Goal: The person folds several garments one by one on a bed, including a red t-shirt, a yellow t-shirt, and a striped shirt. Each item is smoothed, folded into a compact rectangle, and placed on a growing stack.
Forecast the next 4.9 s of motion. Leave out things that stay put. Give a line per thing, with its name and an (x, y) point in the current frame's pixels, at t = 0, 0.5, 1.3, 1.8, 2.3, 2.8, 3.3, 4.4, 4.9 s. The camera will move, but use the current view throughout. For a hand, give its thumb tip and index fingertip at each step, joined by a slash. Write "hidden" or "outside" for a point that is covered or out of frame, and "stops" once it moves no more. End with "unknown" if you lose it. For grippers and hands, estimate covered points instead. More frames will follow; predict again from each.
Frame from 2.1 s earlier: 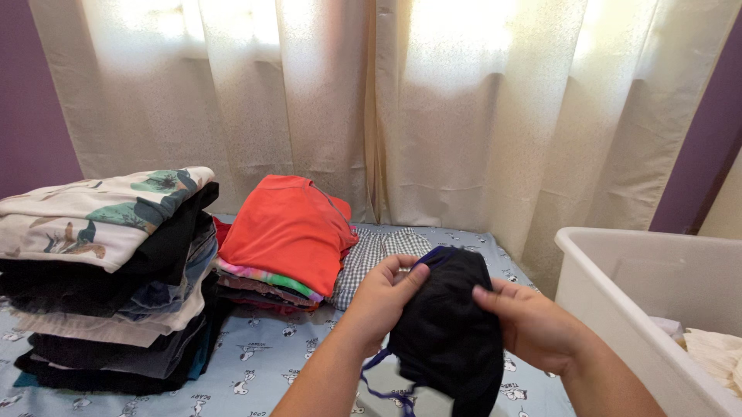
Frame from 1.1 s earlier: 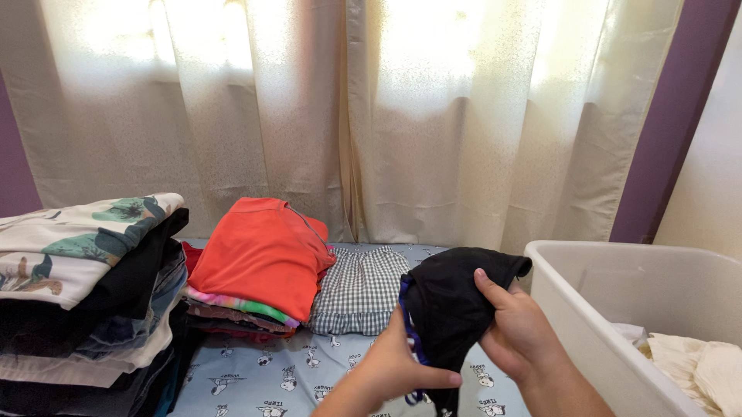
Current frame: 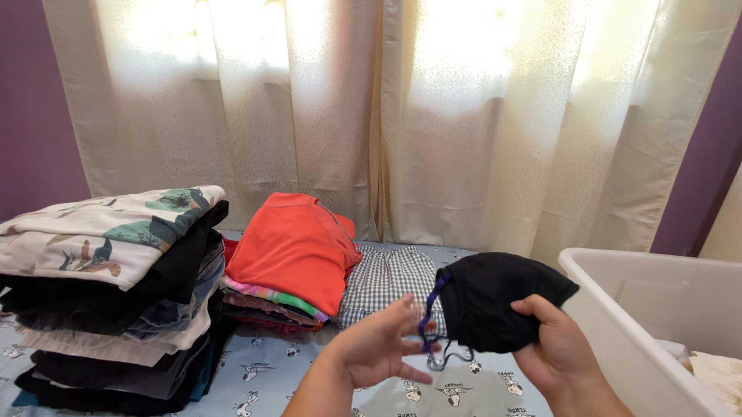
black bra with blue straps: (499, 301) (476, 304) (464, 323) (438, 330) (507, 317) (520, 306) (502, 300) (504, 312) (505, 314)
left hand: (415, 315)/(412, 305) (417, 290)/(447, 310) (435, 315)/(442, 316) (427, 319)/(431, 312) (437, 341)/(428, 335) (493, 361)/(483, 342) (469, 360)/(477, 351) (465, 366)/(473, 349) (466, 371)/(473, 351)
right hand: (517, 303)/(508, 285) (498, 307)/(483, 294) (483, 304)/(469, 301) (456, 326)/(445, 318) (525, 306)/(515, 298) (532, 298)/(533, 291) (522, 294)/(510, 289) (526, 338)/(506, 305) (493, 344)/(497, 313)

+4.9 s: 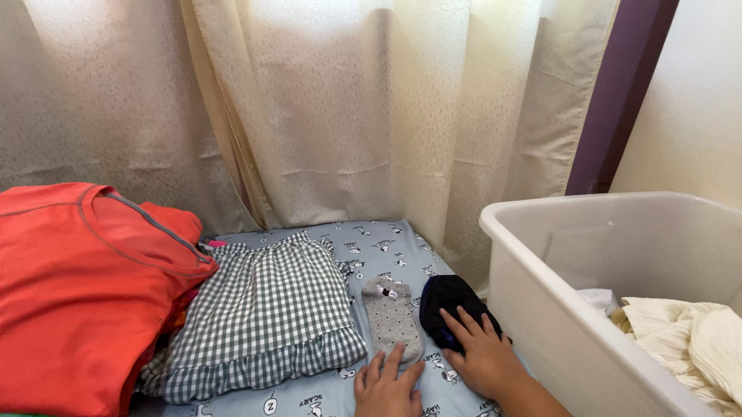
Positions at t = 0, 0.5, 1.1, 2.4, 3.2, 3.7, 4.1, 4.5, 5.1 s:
black bra with blue straps: (454, 308) (463, 312) (477, 313) stops
cream white garment: (686, 344) (686, 344) (686, 344) (686, 344) (686, 344) (686, 344) (686, 344) (686, 344) outside
left hand: (414, 399)/(420, 366) (410, 400)/(409, 372) (493, 310)/(467, 262) outside/(712, 305) outside/(675, 299) outside/(687, 325) outside/(685, 330) outside/(685, 278) outside/(731, 278)
right hand: (445, 357)/(444, 310) (452, 380)/(443, 319) (538, 284)/(561, 233) outside outside (637, 405)/(643, 388) (703, 367)/(707, 351) outside outside

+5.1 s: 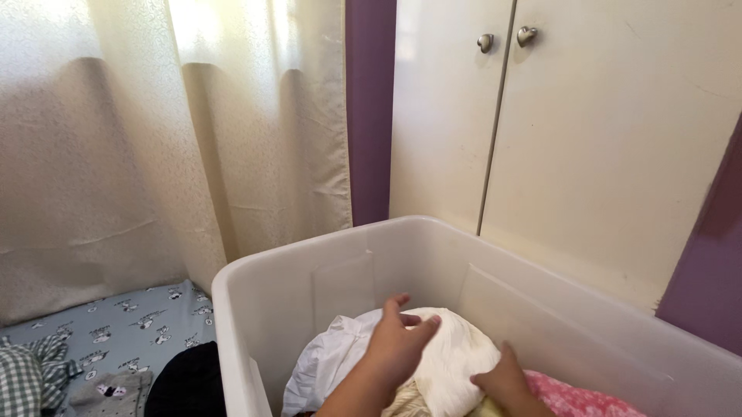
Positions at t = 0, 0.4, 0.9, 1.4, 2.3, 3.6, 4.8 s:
pink floral towel: (574, 400) (574, 400) (574, 400) (574, 400) (489, 390) (374, 317) (376, 348)
pale yellow towel: (487, 409) (442, 392) (416, 388) (376, 406) (286, 399) stops
cream white garment: (450, 359) (394, 385) (301, 395) hidden hidden hidden hidden
left hand: (433, 318)/(403, 296) (418, 315)/(389, 285) (420, 311)/(390, 291) (418, 311)/(388, 290) (420, 308)/(387, 286) (360, 286)/(343, 286) (452, 370)/(443, 323)
right hand: (471, 349)/(502, 336) (443, 353)/(460, 330) (442, 376)/(452, 354) (441, 399)/(448, 380) (481, 358)/(492, 356) (354, 399)/(385, 315) outside/(467, 414)

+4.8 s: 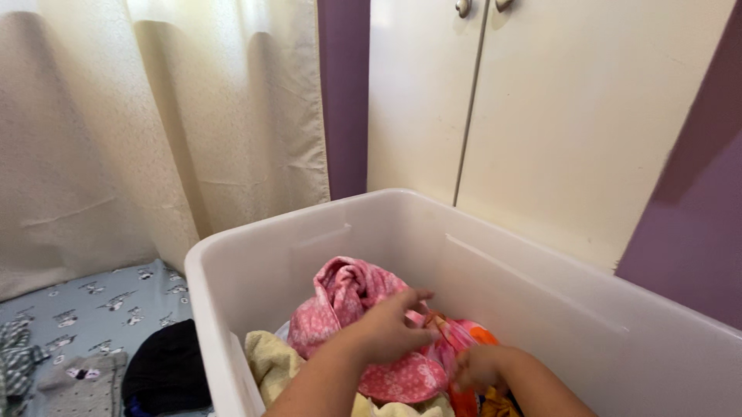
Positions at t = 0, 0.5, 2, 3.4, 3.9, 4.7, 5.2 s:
mustard yellow t-shirt: (496, 403) (496, 403) (509, 416) (538, 249) outside hidden hidden
left hand: (435, 337)/(428, 294) (449, 343)/(427, 301) (473, 379)/(456, 327) (447, 333)/(446, 326) (394, 318)/(404, 316) outside unknown
right hand: (458, 385)/(452, 381) (496, 372)/(502, 378) outside (616, 109)/(541, 96) (423, 359)/(420, 328) (125, 310)/(167, 278) outside

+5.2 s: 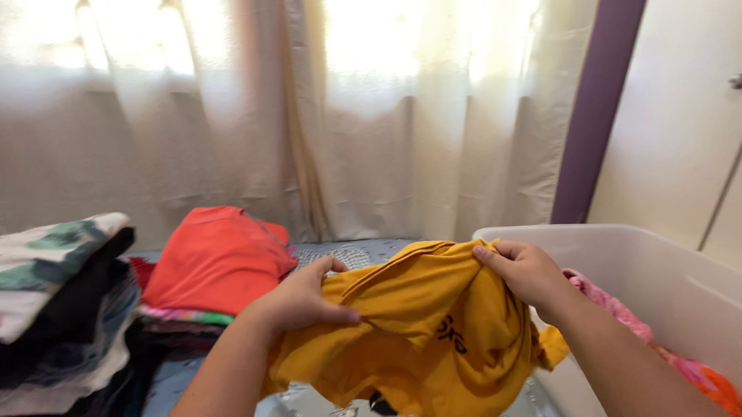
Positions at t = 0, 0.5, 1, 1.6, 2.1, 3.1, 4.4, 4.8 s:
mustard yellow t-shirt: (417, 330) (379, 355) (361, 350) (376, 348) (380, 378) (386, 389) (379, 279) (374, 269)
left hand: (353, 314)/(346, 280) (300, 341)/(292, 332) (228, 353)/(230, 351) (235, 296)/(227, 281) (321, 391)/(288, 378) (353, 411)/(361, 367) (253, 139)/(246, 149) (252, 124)/(242, 142)
right hand: (478, 249)/(472, 266) (454, 295)/(452, 302) (455, 274)/(455, 293) (443, 304)/(444, 296) (424, 395)/(434, 369) (396, 361)/(385, 347) (480, 206)/(474, 181) (508, 156)/(506, 168)

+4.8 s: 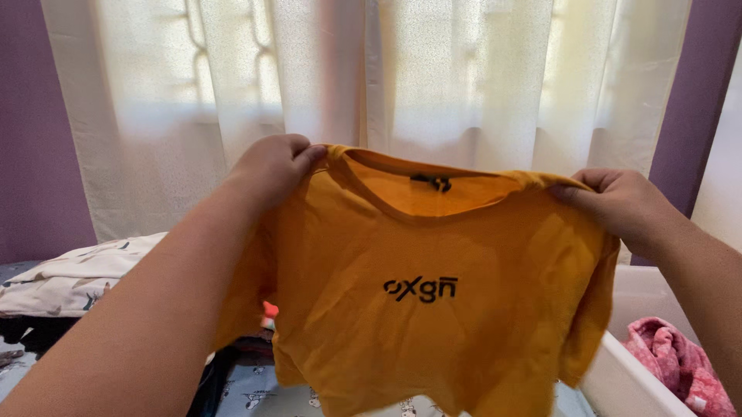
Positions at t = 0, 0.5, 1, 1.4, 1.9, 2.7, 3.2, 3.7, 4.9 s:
mustard yellow t-shirt: (423, 290) (434, 312) (514, 265) (431, 328) (407, 384) outside outside (405, 405) (415, 398)
left hand: (329, 158)/(317, 172) (323, 234)/(310, 220) (389, 174)/(404, 175) (359, 242)/(373, 245) (308, 320)/(302, 321) outside outside (312, 400)/(325, 402) (255, 350)/(278, 350)
right hand: (557, 192)/(554, 203) (560, 212)/(559, 223) (653, 133)/(624, 137) (439, 297)/(428, 292) outside outside outside outside (565, 346)/(552, 339)

